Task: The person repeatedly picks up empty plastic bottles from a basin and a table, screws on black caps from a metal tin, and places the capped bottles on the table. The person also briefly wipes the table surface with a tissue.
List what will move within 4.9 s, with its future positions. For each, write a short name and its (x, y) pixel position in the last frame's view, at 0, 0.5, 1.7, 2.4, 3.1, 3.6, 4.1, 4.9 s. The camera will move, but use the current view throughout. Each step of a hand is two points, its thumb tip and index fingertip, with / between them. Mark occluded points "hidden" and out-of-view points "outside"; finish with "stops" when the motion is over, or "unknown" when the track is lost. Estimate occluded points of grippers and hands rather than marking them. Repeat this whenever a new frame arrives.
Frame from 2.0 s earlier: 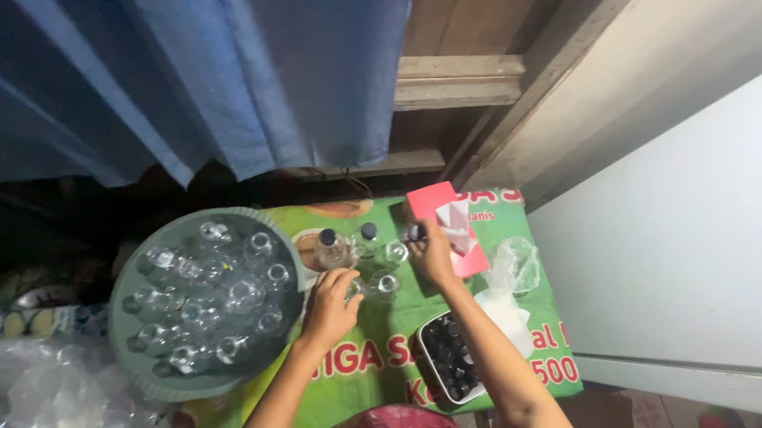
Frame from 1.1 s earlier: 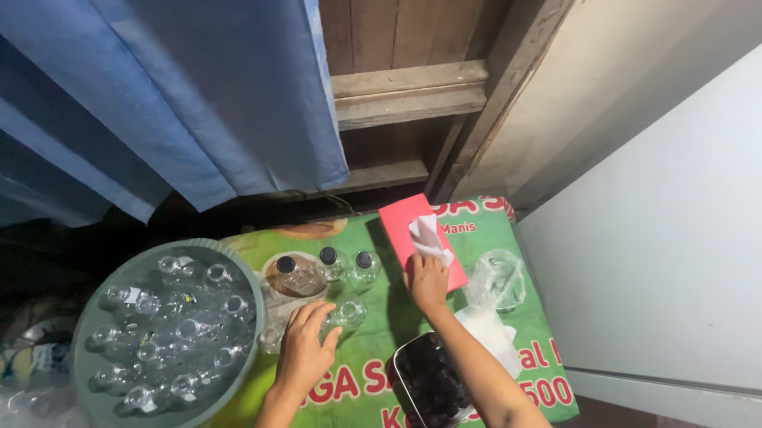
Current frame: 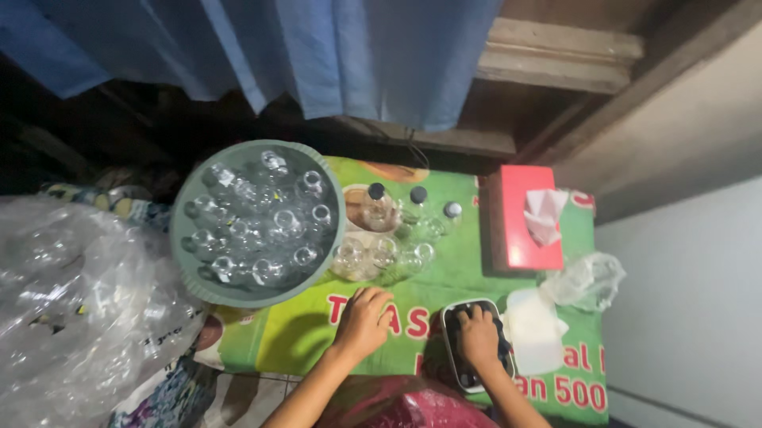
clear plastic bottle: (416, 258) (416, 258) (419, 296) (413, 295) (461, 241) (460, 221) stops
black bottle cap: hidden hidden (433, 295) (419, 292) (476, 237) (475, 208) stops
left hand: (389, 314)/(390, 297) (403, 266)/(412, 243) (419, 304)/(427, 283) (412, 300)/(417, 279) (419, 287)/(419, 264) (417, 283)/(418, 260) (407, 282)/(409, 264) (387, 261)/(383, 252)
right hand: (461, 332)/(461, 314) (460, 323)/(468, 321) (431, 307)/(434, 285) (418, 302)/(418, 282) (474, 243)/(478, 225) (473, 222)/(479, 195) (483, 254)/(489, 244) (460, 307)/(470, 296)

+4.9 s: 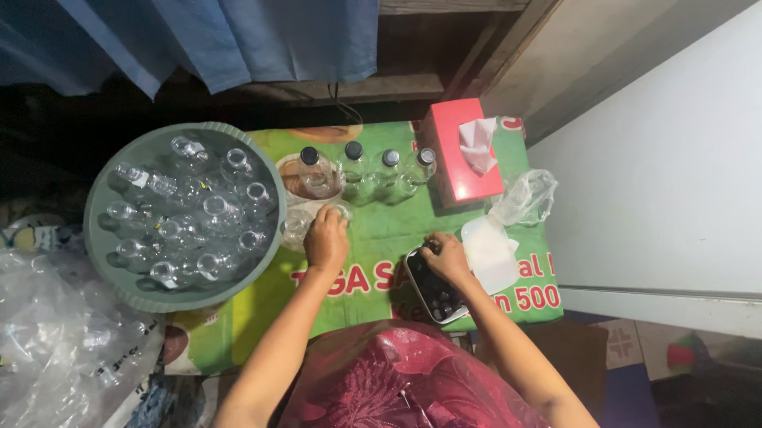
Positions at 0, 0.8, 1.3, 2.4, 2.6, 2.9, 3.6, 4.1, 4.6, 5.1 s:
clear plastic bottle: (336, 218) (368, 242) (363, 247) (377, 230) (402, 210) (413, 203) stops
clear plastic bottle: (298, 227) (298, 227) (298, 227) (298, 227) (298, 227) (298, 227) (299, 222) (303, 227) (358, 241) (360, 244)
black bottle cap: (431, 246) (387, 237) (368, 240) (393, 220) (420, 198) (428, 190) stops
left hand: (345, 221)/(338, 213) (372, 251)/(370, 227) (365, 251)/(363, 230) (368, 247)/(356, 221) (368, 247)/(357, 222) (367, 249)/(356, 224) (320, 230)/(315, 209) (316, 234)/(323, 217) (360, 248)/(362, 226) (366, 253)/(364, 233)
right hand: (424, 250)/(431, 238) (388, 250)/(385, 223) (368, 255)/(365, 235) (390, 230)/(391, 209) (415, 206)/(420, 187) (425, 198)/(429, 178) (423, 193)/(433, 176) (444, 243)/(448, 242) (446, 263)/(447, 251) (411, 252)/(412, 238)

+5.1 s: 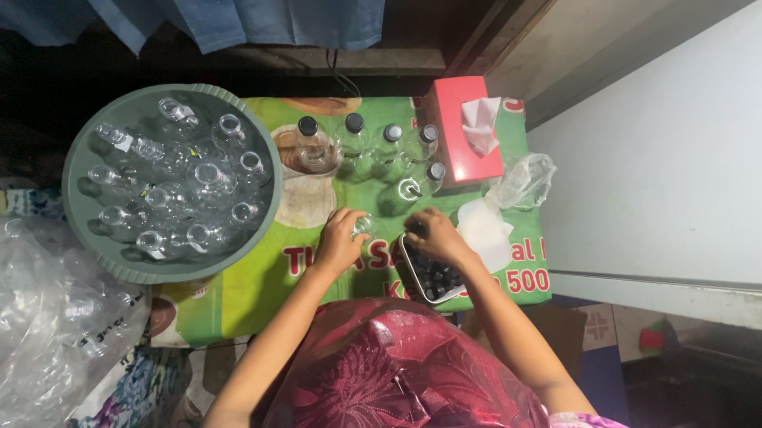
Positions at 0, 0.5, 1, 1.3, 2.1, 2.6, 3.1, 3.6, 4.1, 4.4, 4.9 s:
clear plastic bottle: (360, 227) (354, 230) (350, 235) (350, 236) (383, 191) stops
clear plastic bottle: (211, 181) (211, 181) (211, 181) (211, 181) (211, 181) (211, 181) (216, 182) (237, 179) (354, 232) (344, 239) (350, 243)
black bottle cap: (416, 227) (362, 224) (358, 221) (356, 223) (397, 179) stops
left hand: (364, 237)/(363, 216) (356, 236)/(352, 205) (359, 238)/(355, 213) (358, 241)/(353, 211) (352, 237)/(347, 208) (323, 217)/(312, 201) (251, 184)/(197, 162) (267, 181)/(223, 159) (366, 244)/(354, 212) (355, 252)/(347, 223) (361, 249)/(349, 229)
right hand: (410, 237)/(410, 223) (364, 238)/(355, 218) (364, 239)/(349, 225) (362, 238)/(349, 223) (398, 189)/(395, 169) (384, 193)/(382, 163) (343, 232)/(340, 213) (390, 219)/(389, 203) (421, 258)/(419, 251) (416, 255)/(417, 250) (359, 250)/(353, 228)

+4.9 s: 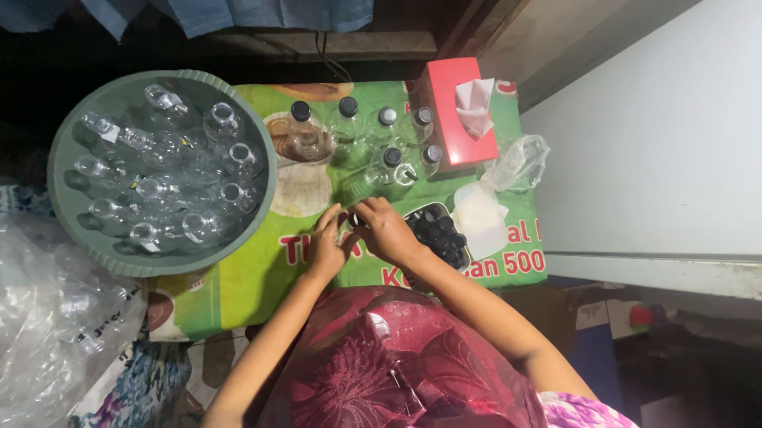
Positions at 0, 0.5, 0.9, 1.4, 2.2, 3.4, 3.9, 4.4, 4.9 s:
clear plastic bottle: (346, 227) (348, 229) (351, 230) (333, 210) (343, 168) stops
clear plastic bottle: (233, 199) (233, 199) (233, 199) (233, 199) (233, 199) (233, 199) (233, 199) (226, 198) (247, 184)
black bottle cap: (355, 219) (352, 220) (359, 224) (340, 202) (348, 155) (351, 150) stops
black bottle cap: hidden hidden hidden hidden hidden (434, 210) (348, 221) (356, 226) (421, 224)
left hand: (358, 234)/(345, 213) (359, 236)/(348, 212) (359, 234)/(351, 212) (343, 217)/(332, 194) (355, 173)/(343, 150) (349, 208)/(334, 184) (236, 198)/(215, 175) (233, 196)/(225, 176) (255, 188)/(243, 159)
right hand: (356, 233)/(349, 211) (361, 236)/(349, 221) (359, 233)/(354, 218) (359, 243)/(357, 205) (396, 250)/(399, 234) (440, 215)/(434, 204) (360, 209)/(337, 209) (358, 223)/(351, 210) (414, 228)/(424, 216)

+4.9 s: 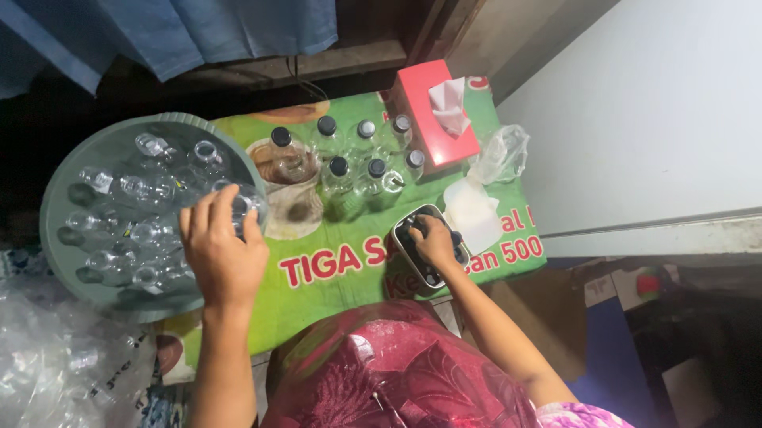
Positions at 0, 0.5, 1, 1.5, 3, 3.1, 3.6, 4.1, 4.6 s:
clear plastic bottle: (243, 212) (331, 231) (354, 236) (354, 235) (350, 246) stops
left hand: (251, 214)/(235, 188) (339, 237)/(331, 213) (360, 242)/(354, 223) (363, 242)/(355, 222) (365, 249)/(352, 231) stops
right hand: (411, 230)/(419, 216) (433, 244)/(432, 227) (436, 242)/(436, 223) (433, 241)/(436, 223) (358, 256)/(350, 243) (359, 255)/(348, 242) (355, 253)/(350, 237) (363, 254)/(352, 240) (358, 255)/(350, 234)

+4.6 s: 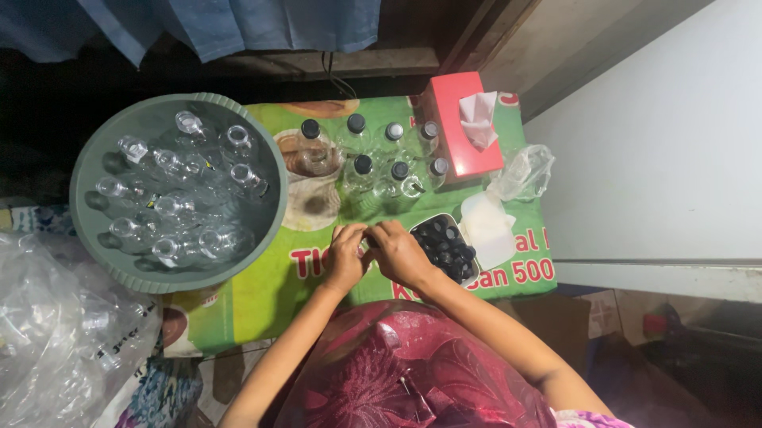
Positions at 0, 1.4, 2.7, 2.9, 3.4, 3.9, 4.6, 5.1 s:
clear plastic bottle: (366, 245) (329, 197) (324, 182) stops
clear plastic bottle: (218, 244) (218, 244) (218, 244) (218, 244) (209, 241) (212, 226) (326, 257) (316, 260)
black bottle cap: (370, 238) (329, 185) (325, 168) stops
black bottle cap: hidden hidden hidden (405, 231) (369, 253) (374, 238) (342, 255) (323, 254)
left hand: (376, 249)/(368, 232) (340, 195)/(325, 177) (376, 237)/(372, 220) (352, 228)/(347, 212) (236, 237)/(219, 220) (227, 223)/(215, 206) (342, 263)/(336, 242) (337, 263)/(326, 236)
right hand: (371, 254)/(366, 233) (428, 245)/(434, 226) (451, 233)/(445, 226) (412, 223)/(401, 216) (375, 252)/(366, 241) (380, 240)/(373, 229) (339, 267)/(342, 243) (331, 267)/(317, 246)

